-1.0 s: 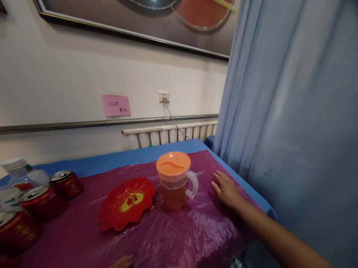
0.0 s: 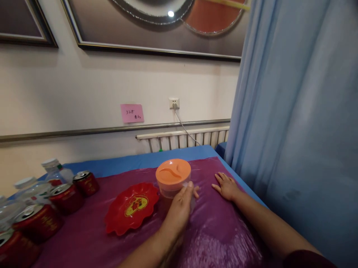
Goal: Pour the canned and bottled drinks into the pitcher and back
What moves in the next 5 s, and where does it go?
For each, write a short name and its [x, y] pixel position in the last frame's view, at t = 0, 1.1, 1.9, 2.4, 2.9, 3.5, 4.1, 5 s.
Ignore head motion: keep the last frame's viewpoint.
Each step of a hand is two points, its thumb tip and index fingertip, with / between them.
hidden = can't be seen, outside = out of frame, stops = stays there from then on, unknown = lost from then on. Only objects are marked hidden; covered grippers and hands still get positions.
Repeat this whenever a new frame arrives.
clear pitcher with orange lid: [173, 186] [182, 175] [181, 182] stops
left hand: [192, 181]/[197, 198] [194, 172]/[198, 187] [160, 264]/[168, 254] outside outside [60, 250]/[72, 230] [40, 175]/[74, 198] [77, 169]/[92, 195]
right hand: [212, 184]/[215, 175] [223, 184]/[224, 177] [212, 213]/[209, 196] outside outside outside/[77, 265] [147, 168]/[139, 191] [147, 166]/[142, 190]

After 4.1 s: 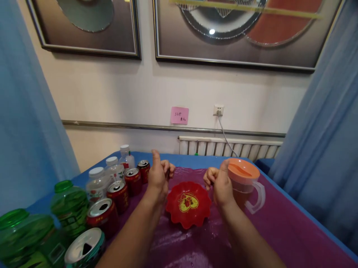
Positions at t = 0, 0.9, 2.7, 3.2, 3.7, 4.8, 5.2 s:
green drink can: [86, 252] [86, 252] [86, 252] [86, 252] [92, 258] [188, 185] [192, 199]
left hand: [151, 149]/[165, 175] [165, 151]/[171, 176] [228, 184]/[220, 198] unknown
right hand: [230, 163]/[215, 184] [221, 161]/[209, 183] unknown

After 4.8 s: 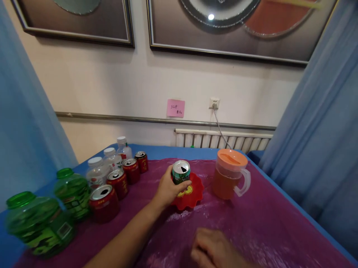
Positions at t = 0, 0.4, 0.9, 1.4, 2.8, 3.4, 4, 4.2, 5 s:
clear pitcher with orange lid: [228, 175] [228, 175] [228, 175] [228, 175] [228, 174] [225, 161] [214, 170] [215, 174] [215, 179]
green drink can: [181, 173] [185, 185] [194, 190] [184, 183] [182, 181] [181, 181] stops
left hand: [190, 182]/[180, 167] [188, 192]/[184, 175] [187, 203]/[191, 178] [186, 191]/[183, 176] [185, 188]/[180, 173] [185, 188]/[180, 174] [187, 192]/[181, 175] stops

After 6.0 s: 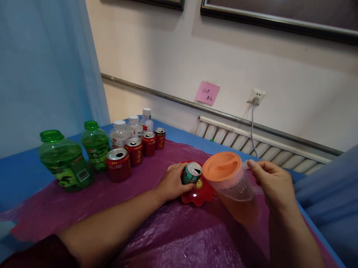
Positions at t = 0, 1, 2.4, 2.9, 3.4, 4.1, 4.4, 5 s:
left hand: [194, 186]/[193, 166] [195, 190]/[195, 169] [197, 192]/[197, 172] stops

